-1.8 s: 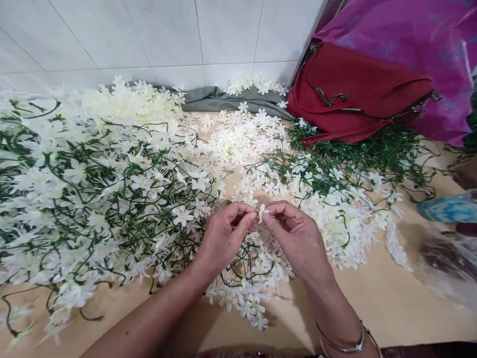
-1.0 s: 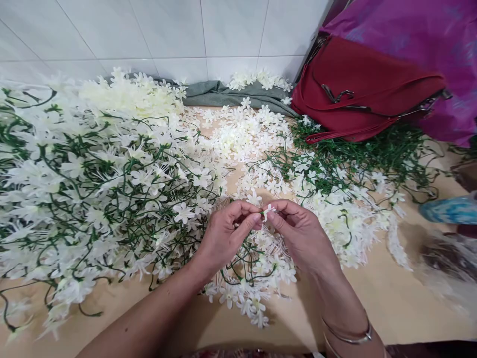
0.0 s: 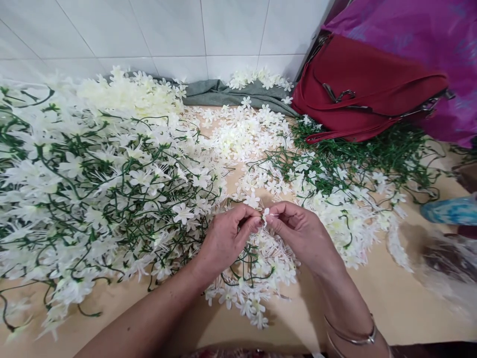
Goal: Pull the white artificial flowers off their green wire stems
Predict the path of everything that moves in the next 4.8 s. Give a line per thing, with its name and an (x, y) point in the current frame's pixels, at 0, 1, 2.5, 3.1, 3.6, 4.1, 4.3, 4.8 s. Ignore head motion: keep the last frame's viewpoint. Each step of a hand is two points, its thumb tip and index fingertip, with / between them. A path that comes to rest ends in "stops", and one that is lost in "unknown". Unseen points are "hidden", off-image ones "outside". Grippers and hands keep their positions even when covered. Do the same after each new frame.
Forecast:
white artificial flower: (265, 214) (260, 207) (259, 205) (261, 213) (244, 184) (238, 180) hidden hidden
left hand: (257, 219)/(259, 225) (254, 213)/(254, 216) (251, 208)/(253, 214) (256, 214)/(258, 219) (238, 197)/(238, 188) (232, 195)/(229, 182) (252, 213)/(259, 194) (241, 203)/(258, 189)
right hand: (264, 216)/(268, 221) (267, 214)/(276, 211) (257, 216)/(259, 213) (263, 212)/(264, 214) (285, 205)/(277, 196) (253, 235)/(248, 250) (266, 229)/(266, 248) (282, 205)/(277, 202)

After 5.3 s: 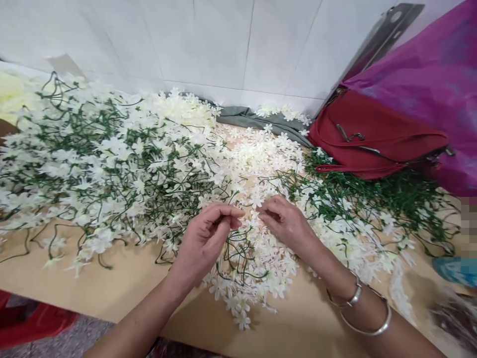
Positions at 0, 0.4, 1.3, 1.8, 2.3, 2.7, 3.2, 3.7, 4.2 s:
left hand: (231, 215)/(244, 217) (233, 231)/(247, 230) (235, 237)/(248, 234) (242, 240)/(251, 240) (253, 239)/(256, 240) (249, 226)/(249, 226) (257, 241)/(262, 236) (254, 239)/(260, 236) (252, 238)/(256, 236)
right hand: (261, 213)/(257, 216) (258, 218)/(254, 217) (293, 247)/(293, 246) (314, 246)/(317, 246) (279, 231)/(271, 228) (277, 216)/(273, 223) (268, 246)/(270, 251) (260, 240)/(263, 227) (260, 238)/(265, 237)

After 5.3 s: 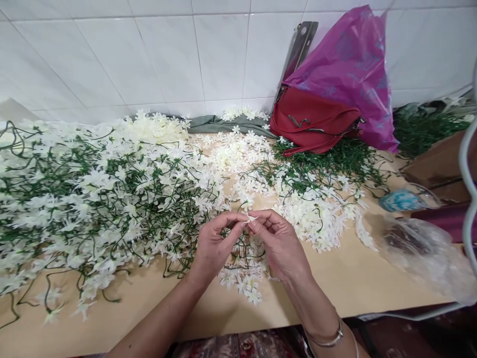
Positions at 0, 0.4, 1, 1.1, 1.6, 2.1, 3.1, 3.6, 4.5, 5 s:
white artificial flower: (250, 219) (271, 213) (261, 221) (262, 221) (268, 223) (258, 233) (252, 237) (250, 233) (248, 229) (247, 230)
left hand: (244, 224)/(248, 223) (236, 213)/(233, 205) (239, 230)/(247, 210) (246, 235)/(260, 214) (243, 223)/(247, 218) (246, 232)/(249, 231) (246, 235)/(248, 238) (246, 234)/(246, 240) (244, 230)/(245, 236) (244, 230)/(243, 238)
right hand: (248, 220)/(250, 217) (270, 211)/(269, 212) (259, 220)/(262, 225) (260, 221)/(262, 226) (269, 221)/(269, 224) (257, 230)/(259, 234) (250, 232)/(254, 240) (246, 230)/(251, 238) (247, 226)/(250, 230) (245, 228)/(249, 232)

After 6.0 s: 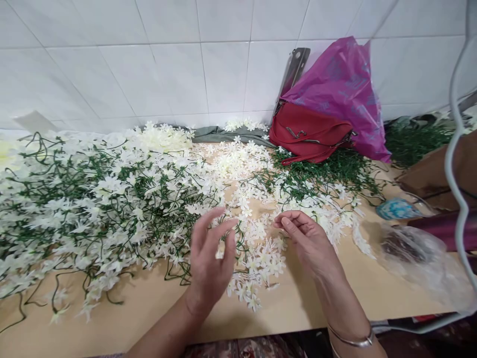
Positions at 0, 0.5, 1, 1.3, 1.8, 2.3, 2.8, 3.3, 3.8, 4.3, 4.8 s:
white artificial flower: hidden hidden hidden hidden hidden hidden hidden hidden (259, 226) (244, 225) (244, 234)
heap of loose white flowers: (314, 215) (314, 215) (314, 215) (314, 215) (314, 215) (316, 223) (266, 205) (265, 215) stops
left hand: (230, 230)/(236, 218) (252, 242)/(261, 239) (251, 241)/(259, 238) (250, 241)/(259, 240) (252, 242)/(259, 239) (252, 246)/(258, 238) (255, 256)/(265, 233) (251, 264)/(267, 234) (255, 233)/(254, 222) (245, 229)/(241, 231) (238, 231)/(239, 231)
right hand: (281, 219)/(281, 219) (260, 210)/(253, 215) (251, 215)/(246, 215) (250, 194)/(248, 192) (262, 186)/(258, 185) (313, 232)/(316, 226) (262, 229)/(257, 216) (275, 220)/(269, 221) (263, 217)/(264, 222) (276, 210)/(274, 211) (267, 216)/(262, 217)

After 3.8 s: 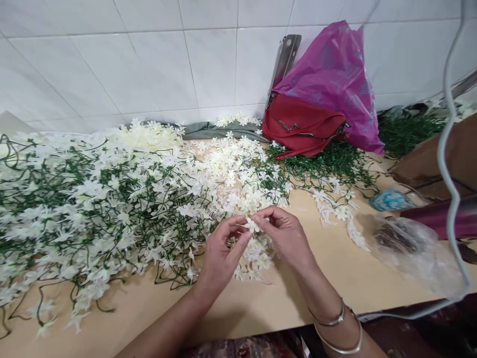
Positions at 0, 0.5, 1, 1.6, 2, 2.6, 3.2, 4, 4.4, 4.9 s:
white artificial flower: (252, 225) (236, 225) (235, 235) hidden hidden hidden hidden hidden hidden hidden
white artificial flower: hidden hidden hidden hidden hidden hidden hidden (244, 244) (243, 238) (268, 232)
left hand: (247, 233)/(247, 222) (237, 229)/(233, 231) (229, 233)/(231, 232) (226, 232)/(229, 225) (231, 257)/(239, 256) (229, 289)/(234, 290) (235, 251)/(234, 247) (244, 239)/(244, 234) (246, 242)/(247, 234) (255, 214)/(257, 208)
right hand: (255, 216)/(257, 220) (269, 208)/(267, 209) (259, 214)/(255, 215) (239, 208)/(237, 214) (272, 216)/(273, 220) (269, 233)/(270, 234) (263, 233)/(263, 230) (253, 242)/(253, 247) (250, 240)/(251, 238) (268, 233)/(266, 238)

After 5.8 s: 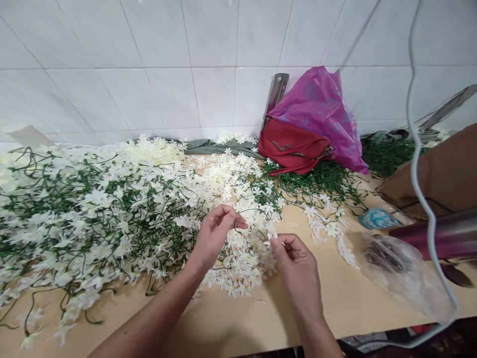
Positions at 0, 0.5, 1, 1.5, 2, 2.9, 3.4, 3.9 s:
white artificial flower: (271, 236) (240, 242) (241, 244) (240, 249) (238, 250) (228, 248) (230, 237) hidden
green wire stem: (246, 213) (228, 242) (221, 252) (223, 259) (224, 259) (222, 265) (225, 251) (221, 254)
left hand: (236, 209)/(238, 220) (232, 246)/(238, 236) (223, 246)/(226, 248) (229, 249)/(232, 250) (231, 250)/(234, 254) (227, 247)/(229, 254) (223, 244)/(224, 243) (213, 243)/(219, 251)
right hand: (271, 238)/(273, 245) (241, 244)/(241, 249) (241, 242)/(242, 246) (240, 246)/(241, 252) (237, 244)/(238, 253) (227, 242)/(231, 249) (240, 242)/(239, 237) (267, 245)/(266, 244)

